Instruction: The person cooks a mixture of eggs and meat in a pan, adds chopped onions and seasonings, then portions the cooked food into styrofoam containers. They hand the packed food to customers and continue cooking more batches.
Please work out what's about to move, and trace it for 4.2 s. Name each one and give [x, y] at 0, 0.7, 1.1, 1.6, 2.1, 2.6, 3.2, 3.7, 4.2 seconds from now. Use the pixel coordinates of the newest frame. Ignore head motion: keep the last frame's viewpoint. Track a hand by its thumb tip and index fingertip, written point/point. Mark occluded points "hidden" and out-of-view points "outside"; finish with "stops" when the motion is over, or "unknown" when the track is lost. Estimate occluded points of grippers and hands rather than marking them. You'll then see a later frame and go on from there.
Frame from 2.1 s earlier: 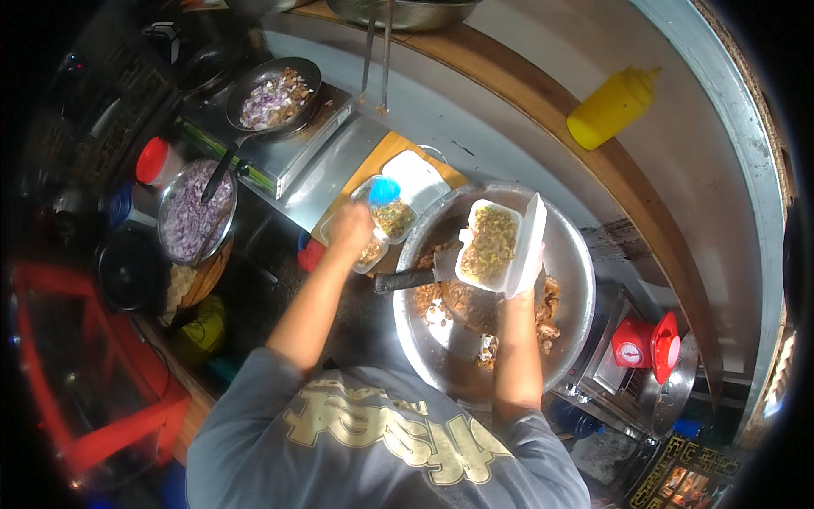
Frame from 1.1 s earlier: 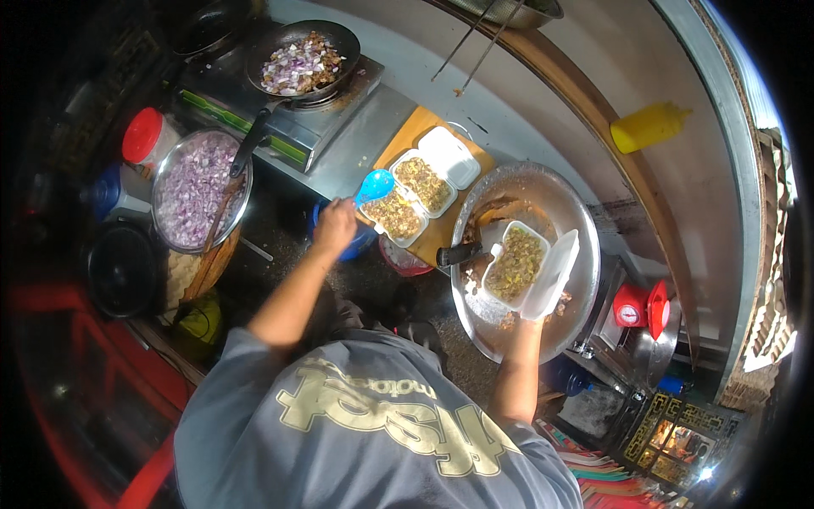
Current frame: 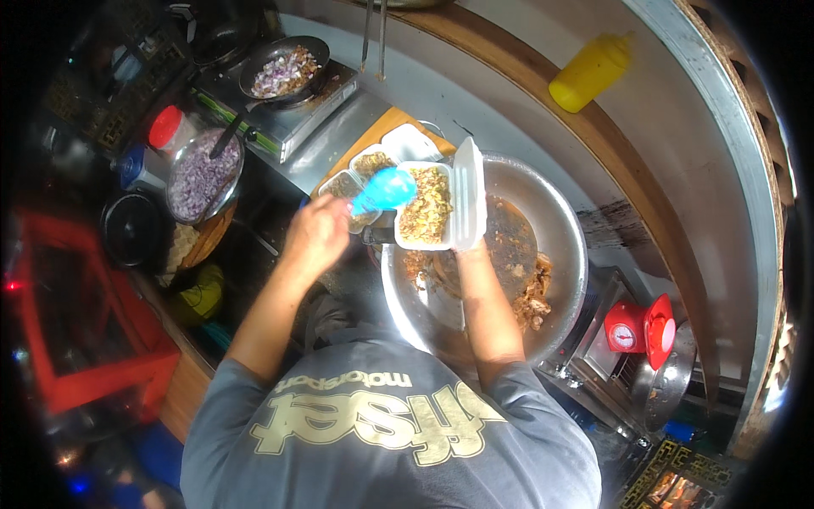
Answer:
blue plastic serving spoon: [384, 192] [370, 182] [497, 274] [468, 271] stops
white styrofoam food container: [435, 205] [504, 246] [548, 221] [369, 231] [234, 354] [235, 237] [313, 171] [294, 155] [294, 155]
white styrofoam food container: [378, 163] [378, 163] [378, 163] [378, 163] [378, 163] [386, 169] [389, 158] [397, 122] [280, 192]
white styrofoam food container: [342, 195] [342, 195] [342, 195] [342, 195] [342, 195] [342, 195] [342, 195] [342, 195] [365, 198]
left hand: [344, 213]/[346, 205] [339, 211]/[343, 202] [481, 280]/[481, 270] [343, 212]/[346, 198] [261, 360]/[236, 323] [241, 241]/[245, 233] [312, 178]/[312, 175] [265, 188]/[262, 185] [268, 208]/[269, 192]
right hand: [479, 188]/[452, 177] [522, 248]/[510, 229] [564, 220]/[549, 204] [378, 217]/[344, 189] [365, 147]/[364, 126] [401, 163]/[399, 140] [396, 161]/[411, 148] [419, 117]/[405, 119] [340, 159]/[355, 147]

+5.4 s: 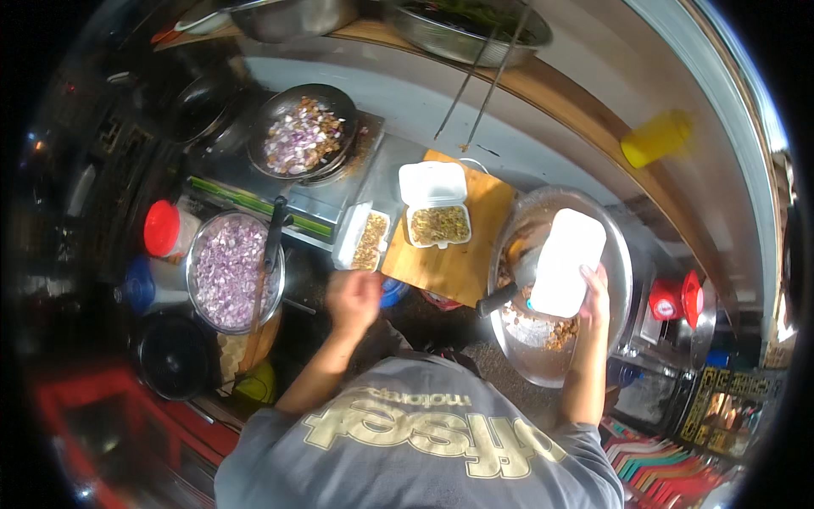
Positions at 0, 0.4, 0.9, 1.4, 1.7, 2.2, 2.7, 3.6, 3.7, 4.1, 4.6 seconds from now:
blue plastic serving spoon: [529, 304] [529, 304] [529, 304] [529, 304] [551, 286] [549, 279] [388, 276] [394, 268] [389, 271] [454, 265] [379, 274]
white styrofoam food container: [365, 239] [365, 231] [396, 263] [417, 265] stops
white styrofoam food container: [567, 262] [565, 296] [594, 304] [624, 322] [621, 324] [619, 338] [602, 321] [543, 291] [546, 293] [567, 308] [580, 314]
left hand: [378, 265]/[375, 263] [354, 237]/[340, 245] [389, 260]/[375, 255] [350, 280]/[341, 280] [511, 298]/[514, 291] [531, 296]/[526, 284] [382, 293]/[371, 290] [374, 290]/[369, 285] [368, 293]/[363, 289] [422, 299]/[414, 289] [373, 288]/[361, 286]
right hand: [574, 256]/[574, 234] [603, 298]/[581, 272] [599, 303]/[588, 286] [646, 328]/[625, 301] [643, 332]/[624, 307] [641, 343]/[621, 310] [623, 322]/[602, 294] [581, 279]/[551, 261] [581, 278]/[549, 260] [558, 251]/[524, 244] [550, 268]/[525, 261]

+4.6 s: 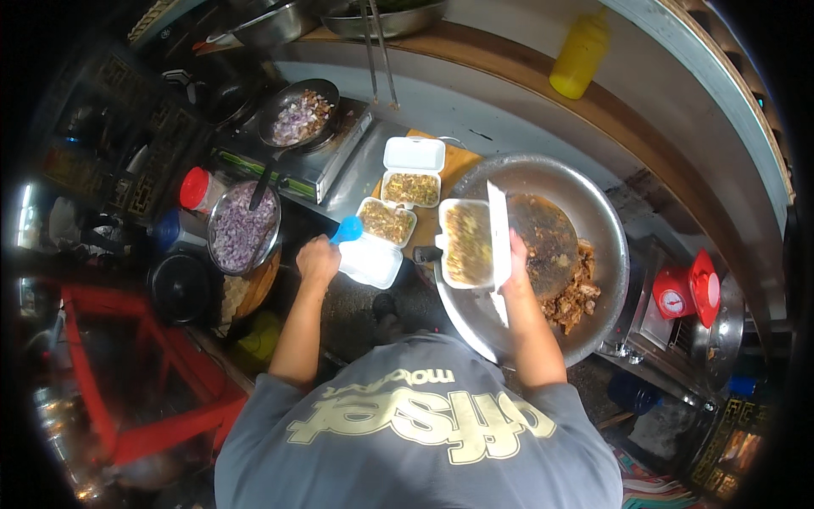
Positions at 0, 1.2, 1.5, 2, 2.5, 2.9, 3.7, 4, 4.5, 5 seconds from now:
blue plastic serving spoon: [346, 232] [520, 253] [519, 260] stops
white styrofoam food container: [384, 229] [384, 229] [384, 229] [384, 229] [384, 229] [380, 225] [397, 232] [384, 235] [339, 241] [396, 176]
white styrofoam food container: [476, 243] [566, 324] [559, 287] [379, 267] [268, 278] [327, 281] [373, 216] [362, 227] [316, 225] [384, 154]
white styrofoam food container: [411, 183] [411, 183] [411, 183] [411, 183] [411, 183] [411, 183] [411, 183] [411, 183] [410, 186] [422, 195]
left hand: [335, 241]/[329, 240] [493, 271]/[493, 266] [514, 308]/[544, 276] [340, 238]/[364, 222] [273, 305]/[278, 274] [325, 288]/[334, 277] [377, 219]/[377, 218] [358, 233]/[364, 230] [307, 234]/[319, 225] [373, 151]/[395, 150]
right hand: [506, 232]/[481, 225] [581, 326]/[577, 314] [581, 282]/[558, 268] [400, 250]/[383, 237] [366, 323]/[370, 315] [399, 275]/[392, 260] [405, 233]/[411, 225] [408, 234]/[402, 222] [408, 142]/[406, 134] [392, 221]/[402, 203]

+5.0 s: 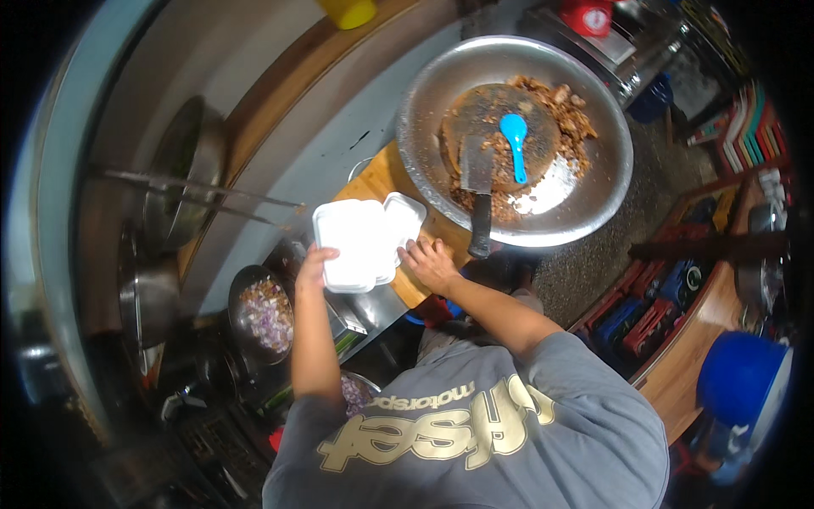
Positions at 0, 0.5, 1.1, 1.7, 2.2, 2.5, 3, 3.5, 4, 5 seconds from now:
white styrofoam food container: [371, 243] [398, 234] [394, 233] hidden hidden hidden hidden hidden hidden hidden
white styrofoam food container: [346, 246] [376, 223] [376, 234] stops
white styrofoam food container: [403, 224] [404, 246] [407, 256] hidden hidden hidden hidden hidden hidden hidden
clear plastic bag: hidden hidden hidden hidden hidden hidden hidden outside [518, 271] [493, 274]
left hand: [337, 256]/[344, 233] [358, 224]/[367, 221] [362, 240]/[371, 231] [347, 232]/[364, 219] [347, 270]/[340, 266] [384, 279]/[372, 269] [510, 292]/[504, 292] [515, 294]/[501, 291] [475, 266]/[472, 254] [439, 326]/[433, 327]
right hand: [416, 266]/[402, 248] [405, 251]/[412, 223] [408, 253]/[409, 220] [403, 269]/[426, 229] [601, 285]/[602, 270] [735, 88]/[738, 83] unknown

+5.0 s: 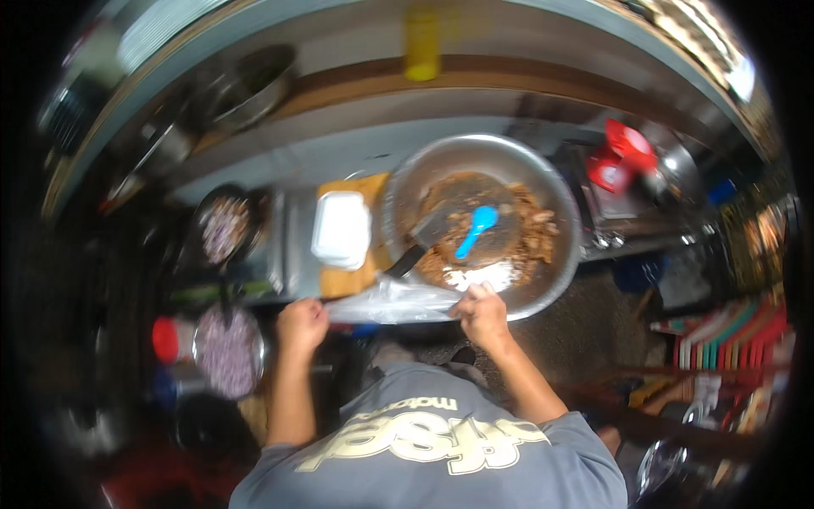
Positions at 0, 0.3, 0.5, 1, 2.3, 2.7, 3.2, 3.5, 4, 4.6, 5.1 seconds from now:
white styrofoam food container: [341, 227] [344, 229] hidden hidden [378, 493] outside outside outside outside hidden hidden
clear plastic bag: [392, 303] [473, 336] [473, 396] [505, 464] outside outside outside outside outside hidden hidden
left hand: [331, 313]/[327, 312] [337, 213]/[323, 204] [405, 223]/[398, 208] [503, 328]/[508, 306] [436, 455]/[399, 481] outside outside outside outside [498, 400]/[501, 399] [709, 211]/[711, 207]
right hand: [457, 317]/[449, 308] [447, 335]/[461, 295] [449, 365]/[486, 330] [456, 395]/[510, 369] [364, 479]/[383, 489] [359, 507]/outside [376, 504]/[399, 505] outside outside [433, 481]/[437, 485] [473, 439]/[478, 442]

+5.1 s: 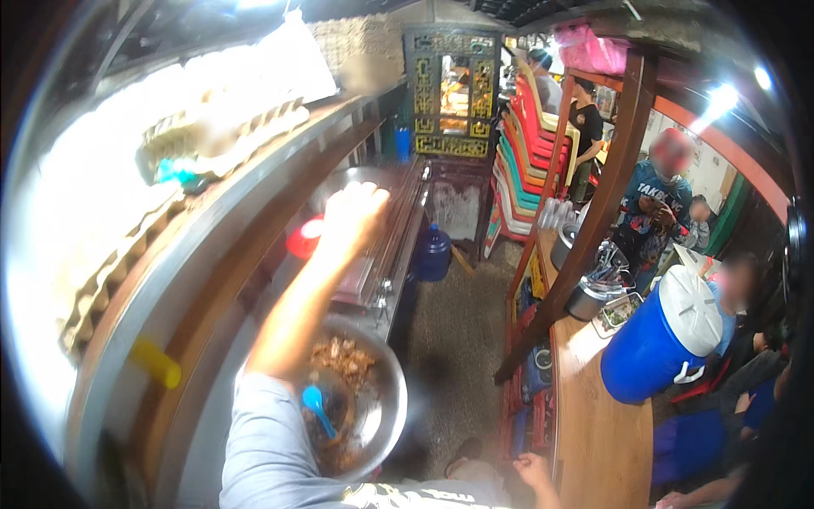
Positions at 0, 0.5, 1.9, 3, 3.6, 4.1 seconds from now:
clear plastic bag: hidden [301, 59] [480, 315] [551, 465] [455, 452] [408, 478]
left hand: [379, 209]/[377, 205] [328, 91]/[320, 93] [485, 345]/[481, 342] [507, 460]/[529, 444] [457, 485]/[451, 483] [265, 499]/[258, 505]
right hand: [514, 464]/[521, 458] [512, 415]/[517, 412] [496, 403]/[528, 364] [619, 467]/[601, 449] [455, 476]/[466, 452] [456, 453]/[442, 465]

